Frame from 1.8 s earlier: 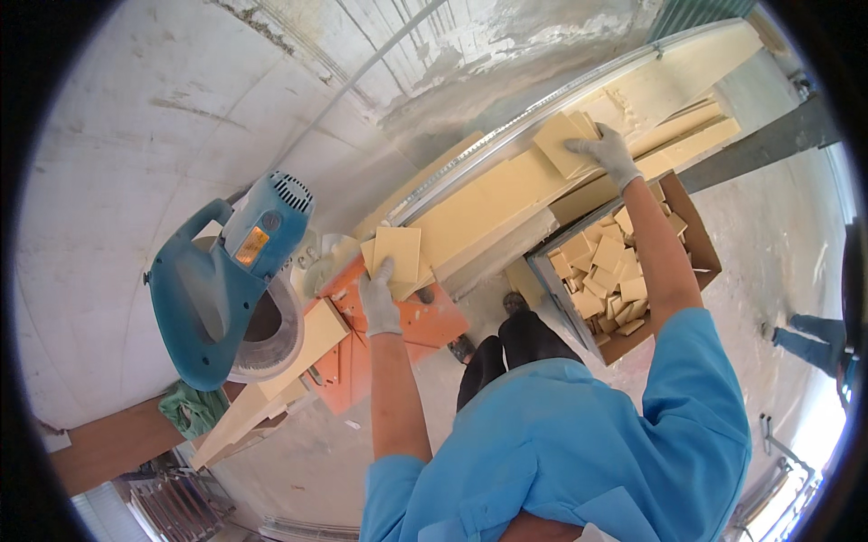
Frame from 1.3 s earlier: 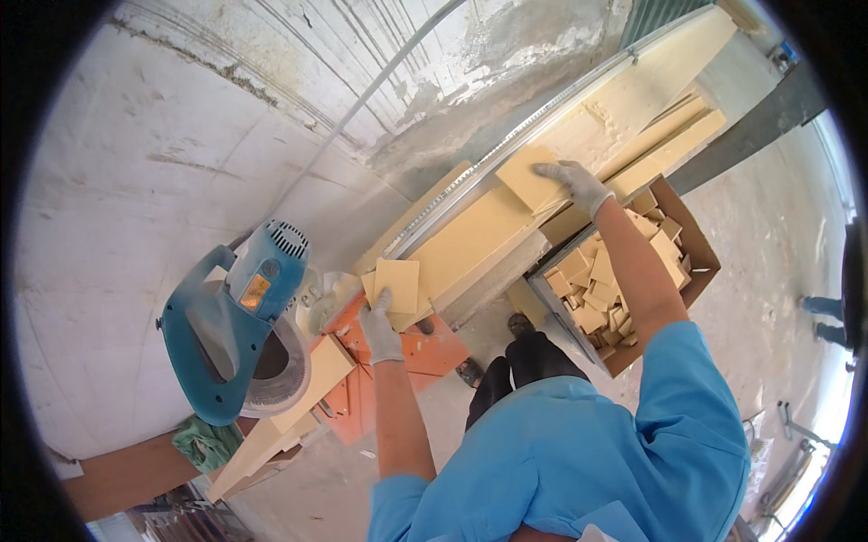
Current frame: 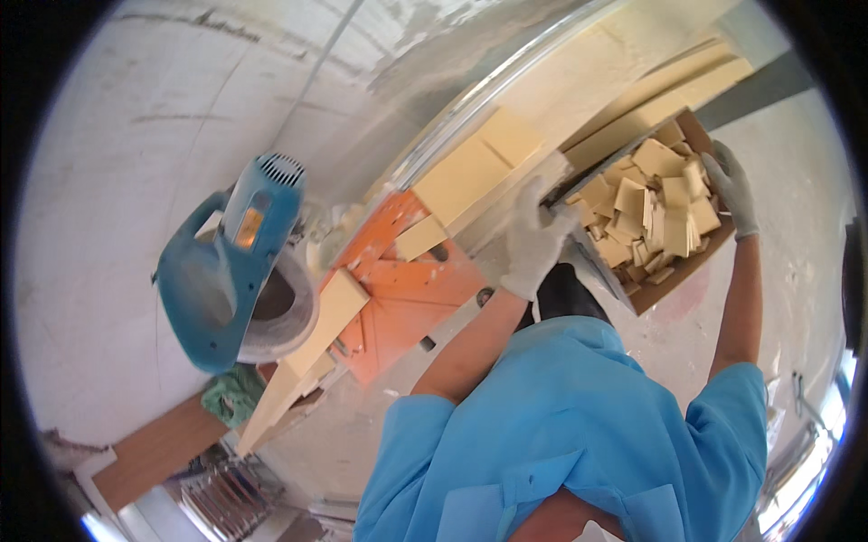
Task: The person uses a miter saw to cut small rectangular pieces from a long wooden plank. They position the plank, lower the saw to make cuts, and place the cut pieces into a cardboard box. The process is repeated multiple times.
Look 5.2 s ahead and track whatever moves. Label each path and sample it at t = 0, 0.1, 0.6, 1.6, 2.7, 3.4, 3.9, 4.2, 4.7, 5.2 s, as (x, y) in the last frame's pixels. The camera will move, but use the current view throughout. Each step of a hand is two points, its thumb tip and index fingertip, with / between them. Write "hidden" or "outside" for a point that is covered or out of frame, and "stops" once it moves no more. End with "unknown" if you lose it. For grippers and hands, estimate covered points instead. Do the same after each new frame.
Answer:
stack of rectangular beige offcuts: (460, 180) (460, 180) (458, 173) (552, 177) hidden hidden hidden hidden hidden hidden
stack of square beige offcuts: (510, 137) (510, 137) (510, 130) (602, 172) hidden hidden hidden hidden hidden hidden
short beige plank stack: (325, 320) (325, 320) (325, 320) (325, 320) (325, 320) (319, 321) (328, 316) (348, 299) (362, 279) (347, 295)
left hand: (579, 210)/(543, 181) (482, 218)/(442, 202) (451, 188)/(419, 184) (543, 174)/(536, 166) (557, 268)/(554, 246) (330, 351)/(301, 330) (331, 339)/(315, 319) (347, 328)/(330, 311) (355, 316)/(339, 291) (346, 330)/(326, 312)
right hand: (702, 154)/(708, 141) (622, 127)/(628, 110) (517, 119)/(536, 102) (596, 165)/(597, 162) (650, 219)/(655, 224) (388, 283)/(399, 273) (378, 282)/(390, 277) (410, 259)/(421, 254) (422, 243)/(433, 237) (398, 261)/(407, 257)

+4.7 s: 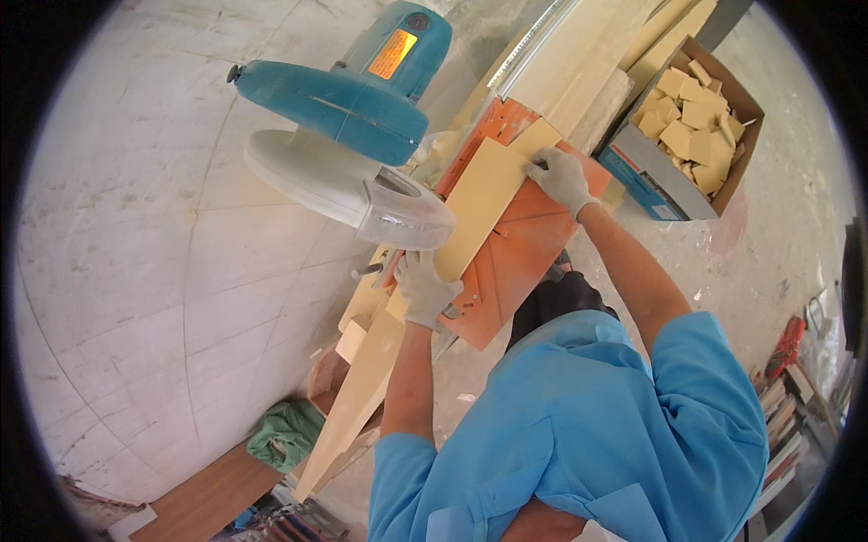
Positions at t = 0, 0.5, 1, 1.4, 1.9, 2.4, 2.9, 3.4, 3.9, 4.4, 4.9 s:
teal miter saw head: (339, 115) (339, 115) (339, 115) (339, 115) (339, 115) (339, 115) (346, 96) (456, 163) (407, 140) stops
short beige plank stack: (472, 210) (453, 236) (446, 243) (444, 242) (440, 243) (444, 239) (442, 243) (434, 256) (439, 244) (435, 254) (440, 246)
left hand: (453, 278)/(431, 246) (440, 302)/(414, 280) (424, 313)/(397, 293) (422, 312)/(396, 294) (422, 312)/(396, 291) (426, 306)/(402, 284) (427, 295)/(398, 279) (426, 301)/(400, 275) (417, 312)/(396, 282) (424, 306)/(400, 279) (428, 306)/(402, 282)
right hand: (526, 167)/(533, 164) (503, 192)/(509, 189) (504, 189)/(510, 187) (501, 189)/(505, 188) (501, 189)/(505, 187) (328, 14)/(340, 5) (247, 62)/(294, 45) (500, 157)/(485, 138) (332, 85)/(370, 77) (303, 87)/(355, 81) (301, 83)/(364, 85)

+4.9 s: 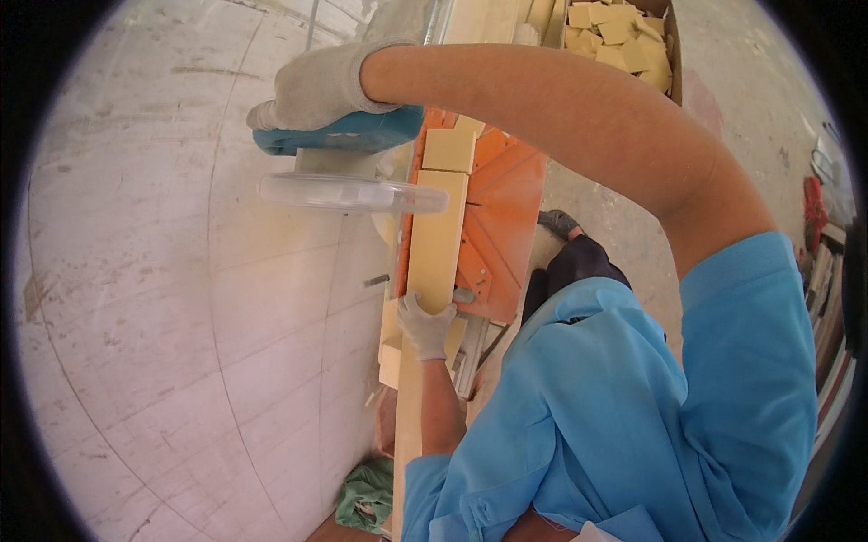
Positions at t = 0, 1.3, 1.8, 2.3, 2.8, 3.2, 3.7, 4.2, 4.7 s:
teal miter saw head: (339, 135) (343, 134) (350, 135) (418, 149) (345, 131) (358, 138) (366, 135) (370, 136) (277, 128)
left hand: (450, 306)/(417, 292) (454, 300)/(419, 290) (453, 297)/(418, 288) (450, 301)/(414, 287) (443, 301)/(407, 295) (434, 289)/(409, 289) (456, 287)/(415, 278) stops
right hand: (249, 124)/(300, 114) (263, 124)/(300, 121) (265, 121)/(304, 115) (466, 147)/(454, 143) (247, 160)/(304, 125) (269, 162)/(330, 128) (280, 161)/(352, 136) (285, 161)/(359, 134) (396, 50)/(432, 67)

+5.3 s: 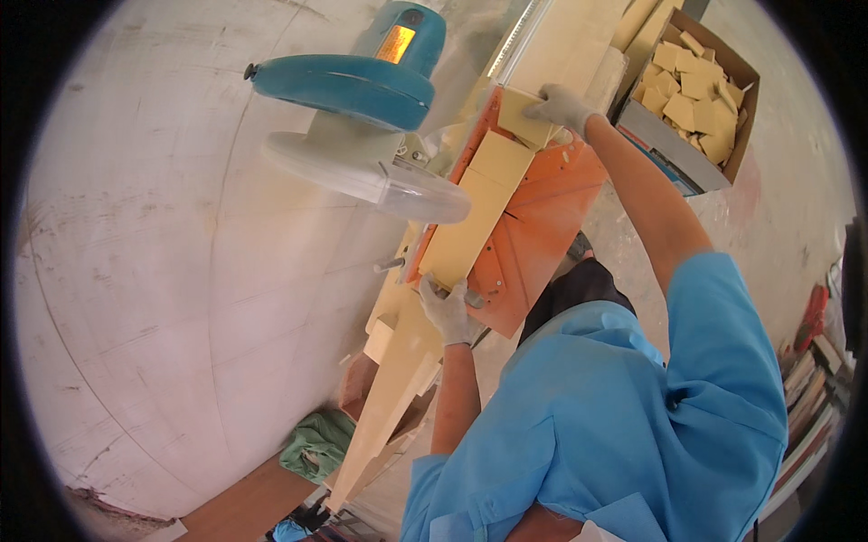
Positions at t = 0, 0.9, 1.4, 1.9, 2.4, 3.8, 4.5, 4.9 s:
teal miter saw head: (350, 95) (350, 95) (350, 95) (350, 95) (350, 95) (350, 95) (356, 105) (371, 97)
short beige plank stack: (462, 228) (467, 232) (463, 232) (492, 189) (494, 168) (496, 164) (489, 182) (489, 182)
bunch of square beige pieces: (523, 119) (653, 71) hidden hidden hidden hidden hidden hidden
left hand: (462, 279)/(433, 271) (454, 282)/(433, 277) (447, 278)/(438, 271) (472, 245)/(464, 234) (477, 225)/(462, 213) (482, 221)/(464, 210) (439, 304)/(421, 294) (429, 333)/(414, 324)
right hand: (521, 112)/(535, 107) (660, 50)/(676, 32) (502, 192)/(503, 186) (535, 148)/(533, 145) (535, 125)/(530, 122) (537, 116)/(534, 115) (218, 58)/(308, 34) (260, 47)/(310, 60)

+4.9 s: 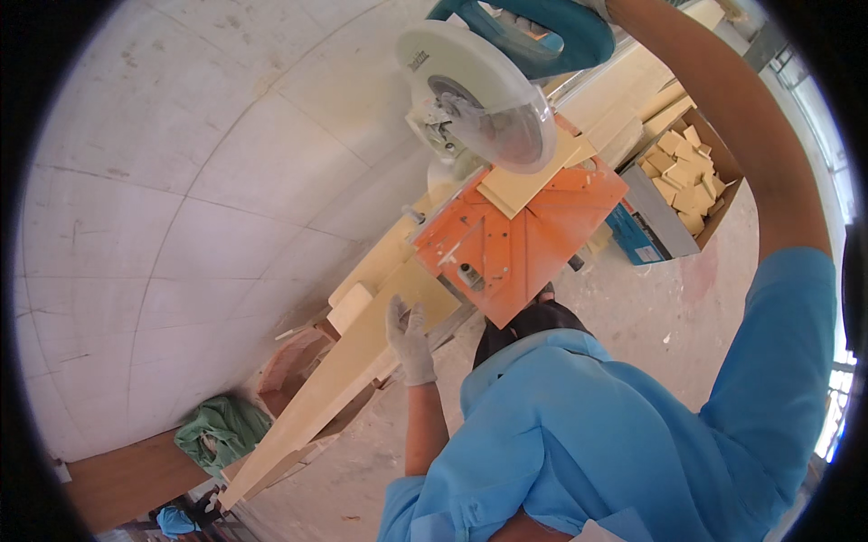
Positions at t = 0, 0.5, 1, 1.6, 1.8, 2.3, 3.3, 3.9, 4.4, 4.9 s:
teal miter saw head: (513, 49) (545, 138) (521, 61) (494, 49) stops
short beige plank stack: (530, 173) (530, 173) (530, 173) (537, 163) (534, 166) (575, 171) (653, 250) (608, 245) (596, 223) (596, 223)
narrow beige offcut: hidden hidden (498, 196) (497, 209) (493, 207) (496, 228) hidden hidden hidden hidden
left hand: (416, 307)/(397, 298) (418, 295)/(401, 285) (457, 291)/(439, 279) (506, 213)/(474, 211) (503, 211)/(475, 206) (504, 246)/(479, 240) (462, 364)/(461, 358) (562, 346)/(550, 343) (559, 336)/(547, 336) (574, 324)/(559, 321)
right hand: outside/(478, 1) (606, 143)/(591, 163) outside/(510, 28) (548, 146)/(549, 146) (544, 148)/(542, 146) (598, 142)/(589, 140) (681, 259)/(675, 254) (610, 258)/(611, 264) (606, 308)/(607, 313) (679, 283)/(678, 290)

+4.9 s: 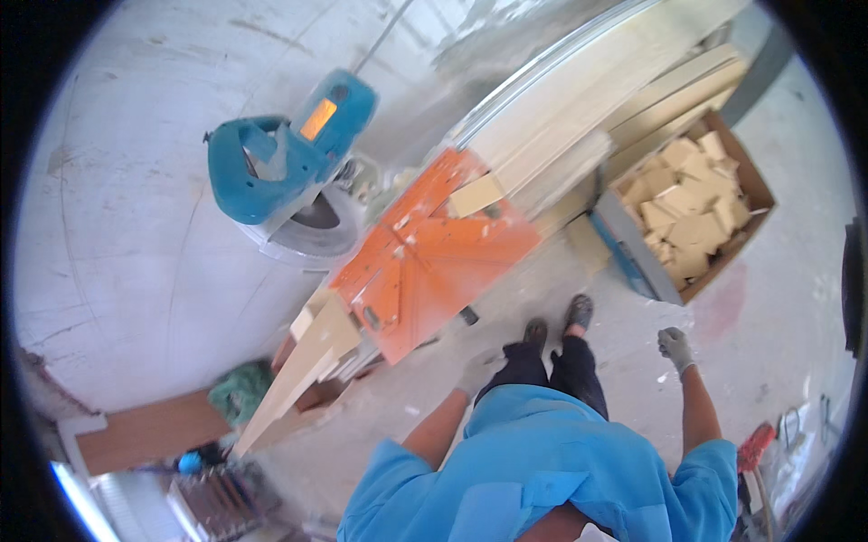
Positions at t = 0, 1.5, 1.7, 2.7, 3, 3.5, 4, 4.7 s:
long beige plank: (678, 119) (678, 119) (678, 119) (678, 119) (678, 119) (715, 154) (720, 130) (738, 97)
left hand: (504, 362)/(497, 353) (736, 236)/(731, 239) (776, 168)/(771, 168) (769, 116)/(764, 120) (767, 101)/(752, 86) (749, 109)/(736, 87) (757, 90)/(739, 70) (746, 72)/(743, 80)
right hand: (659, 333)/(657, 340) (801, 364)/(798, 367) (811, 341)/(808, 344) (806, 113)/(806, 118) (776, 95)/(777, 95) (762, 89)/(762, 90) (766, 59)/(765, 64) unknown

